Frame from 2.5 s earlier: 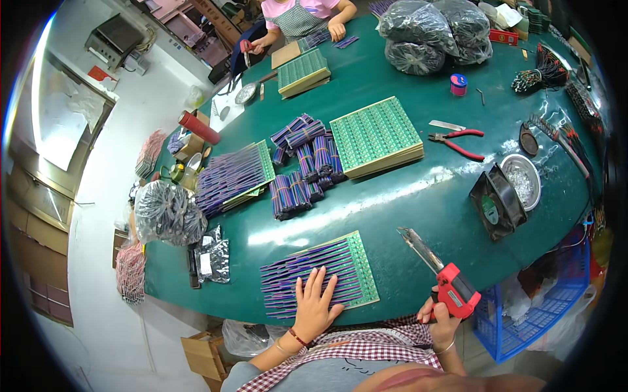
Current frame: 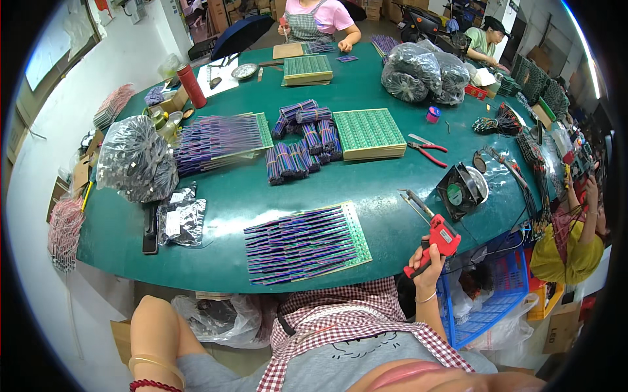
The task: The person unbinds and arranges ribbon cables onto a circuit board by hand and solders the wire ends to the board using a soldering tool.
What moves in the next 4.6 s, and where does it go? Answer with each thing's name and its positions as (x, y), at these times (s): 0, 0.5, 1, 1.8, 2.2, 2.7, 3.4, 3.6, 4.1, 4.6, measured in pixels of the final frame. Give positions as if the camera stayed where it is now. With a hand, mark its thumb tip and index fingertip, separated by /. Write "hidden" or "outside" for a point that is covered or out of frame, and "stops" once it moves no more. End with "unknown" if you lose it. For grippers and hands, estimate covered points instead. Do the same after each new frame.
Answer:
red soldering gun: (441, 234) (444, 235) (446, 236) (452, 240) (455, 239) (486, 250) (501, 195) (497, 195) stops
bundle of purple ribbon cables: (285, 161) (285, 161) (285, 161) (285, 161) (285, 161) (285, 161) (269, 176) (299, 189) (376, 204) (360, 210)
yellow rubber band: hidden hidden hidden hidden hidden hidden (290, 165) (327, 179) (385, 193) (363, 200)
right hand: (433, 243)/(426, 237) (437, 244)/(428, 237) (439, 247)/(429, 239) (444, 250)/(434, 241) (448, 250)/(436, 240) (481, 257)/(468, 242) (505, 190)/(497, 193) (501, 192)/(497, 206) (392, 205)/(396, 190) (374, 216)/(375, 201)

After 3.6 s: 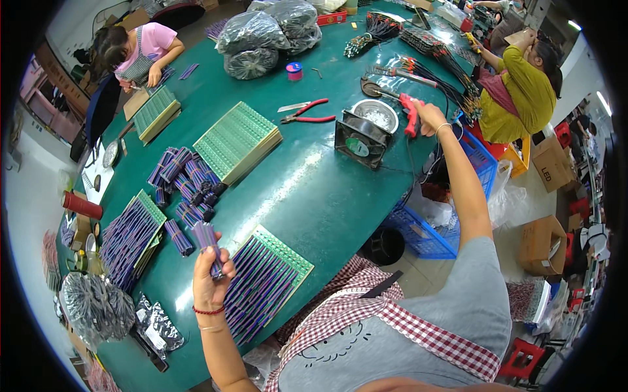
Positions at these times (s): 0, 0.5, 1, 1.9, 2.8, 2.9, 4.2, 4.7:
bundle of purple ribbon cables: (208, 248) (273, 221) (262, 237) (229, 199) (226, 214) stops
bundle of purple ribbon cables: (190, 218) (190, 218) (190, 218) (190, 218) (180, 204) (180, 210) (241, 248) (254, 246)
yellow rubber band: (208, 246) (270, 224) (257, 248) hidden (291, 128) stops
yellow rubber band: hidden hidden (189, 218) (189, 218) (176, 202) (177, 209) (238, 255) (250, 242)
left hand: (208, 247)/(218, 234) (292, 232)/(280, 200) (279, 245)/(243, 209) (246, 206)/(227, 185) (178, 200)/(190, 200) (174, 207)/(188, 204) (251, 248)/(244, 228) (268, 252)/(263, 236)
right hand: (411, 101)/(415, 116) (289, 218)/(283, 200) (280, 238)/(269, 227) (301, 113)/(301, 119) (239, 219)/(221, 200) (238, 220)/(220, 201) (254, 255)/(242, 245) (265, 232)/(262, 230)

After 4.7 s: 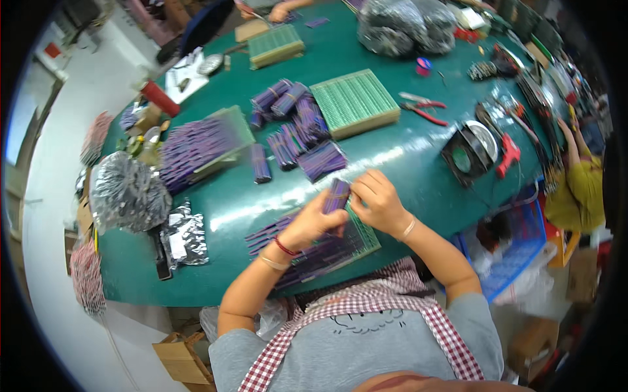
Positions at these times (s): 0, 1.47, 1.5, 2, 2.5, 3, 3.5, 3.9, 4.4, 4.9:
bundle of purple ribbon cables: (322, 161) (329, 158) (327, 157) (329, 147) (325, 147) (327, 146) (327, 146) (327, 146) (327, 146) (333, 142)
bundle of purple ribbon cables: (336, 203) (331, 173) (330, 172) (332, 162) (330, 162) (331, 161) (331, 161) (331, 161) (331, 161) (334, 153)
bundle of purple ribbon cables: (260, 163) (260, 163) (260, 163) (262, 170) (264, 177) (307, 194) (331, 212) (332, 166) (337, 163) (341, 163)
yellow rubber band: (260, 161) (260, 161) (260, 161) (263, 166) (266, 173) (308, 206) (333, 215) (423, 126) (414, 121) (414, 121)
left hand: (347, 214)/(346, 198) (342, 176)/(331, 142) (341, 174)/(330, 141) (284, 143)/(260, 131) (257, 175)/(276, 164) (326, 209)/(315, 186) (352, 228)/(347, 203) (330, 182)/(320, 168) (342, 172)/(337, 150) (344, 169)/(337, 134)
right hand: (355, 195)/(356, 191) (342, 175)/(331, 139) (339, 177)/(328, 139) (342, 171)/(338, 136) (335, 169)/(319, 145) (335, 205)/(329, 190) (346, 215)/(350, 206) (420, 125)/(419, 126) (379, 156)/(381, 128) (352, 163)/(343, 132)

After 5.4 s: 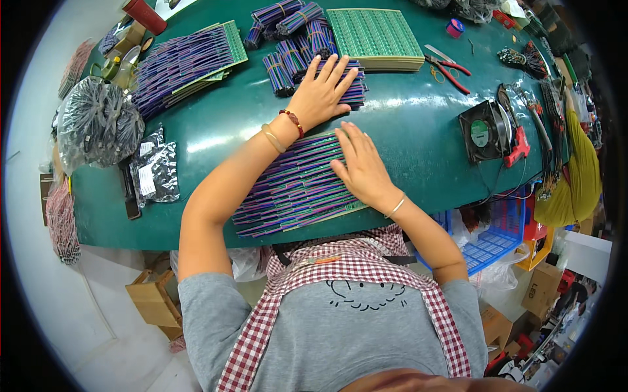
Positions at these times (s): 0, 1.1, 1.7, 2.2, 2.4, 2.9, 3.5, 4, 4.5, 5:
red soldering gun: (520, 142) (520, 142) (529, 148) (538, 204) (510, 213) (435, 245) (423, 255) (428, 258) (424, 258) (422, 259)
single purple ribbon cable: hidden hidden hidden (322, 189) (343, 210) stops
left hand: (347, 109)/(355, 69) (338, 100)/(337, 91) (343, 97)/(341, 94) (336, 185)/(337, 181) (344, 214)/(345, 210) (347, 217)/(351, 211) stops
right hand: (334, 163)/(339, 131) (530, 189)/(527, 177) (522, 147)/(521, 152) (528, 218)/(526, 189) (495, 228)/(492, 202) (419, 262)/(416, 241) (404, 271)/(403, 265) stops

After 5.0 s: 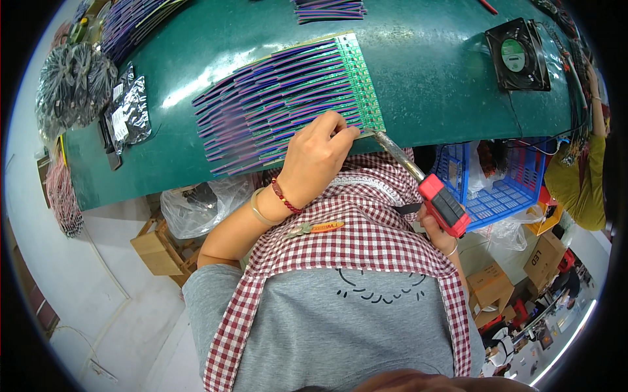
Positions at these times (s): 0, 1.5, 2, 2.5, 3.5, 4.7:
red soldering gun: (441, 203) (457, 201) (482, 179) (497, 164) (517, 141) (518, 150)
circuit board with ribbon cables attached: (292, 102) (292, 102) (284, 125) outside outside outside
left hand: (349, 140)/(354, 135) (351, 144)/(353, 135) (303, 167)/(323, 142) outside (153, 25)/(143, 3) (143, 9)/outside
right hand: (420, 217)/(421, 207) (433, 217)/(435, 193) (464, 191)/(461, 162) (480, 176)/(478, 148) (501, 147)/(498, 125) (499, 153)/(497, 132)

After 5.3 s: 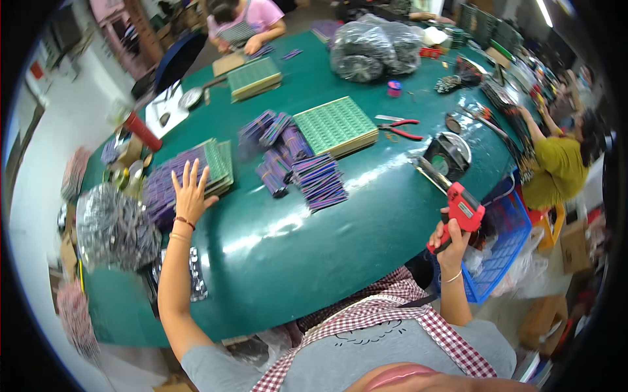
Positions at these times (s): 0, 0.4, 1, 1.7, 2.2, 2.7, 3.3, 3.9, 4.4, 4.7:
red soldering gun: (463, 206) (485, 207) (518, 236) (512, 225) (516, 223) (516, 219) (496, 228) (475, 219) (475, 216) (470, 213)
green circuit board without cables: (335, 124) (335, 124) (335, 124) (333, 122) (341, 123) (361, 248) (360, 229) (361, 238) stops
left hand: (213, 197)/(202, 167) (266, 112)/(254, 76) (382, 105)/(377, 98) (321, 143)/(310, 123) (350, 134)/(356, 118) (377, 271)/(381, 247) (353, 219)/(352, 190) (364, 242)/(360, 214) (329, 198)/(326, 194) (327, 190)/(324, 187)
right hand: (453, 220)/(446, 209) (476, 216)/(468, 208) (510, 241)/(504, 232) (507, 228)/(499, 217) (509, 227)/(502, 217) (506, 222)/(501, 209) (485, 235)/(480, 223) (466, 229)/(455, 217) (468, 227)/(456, 216) (461, 225)/(449, 214)

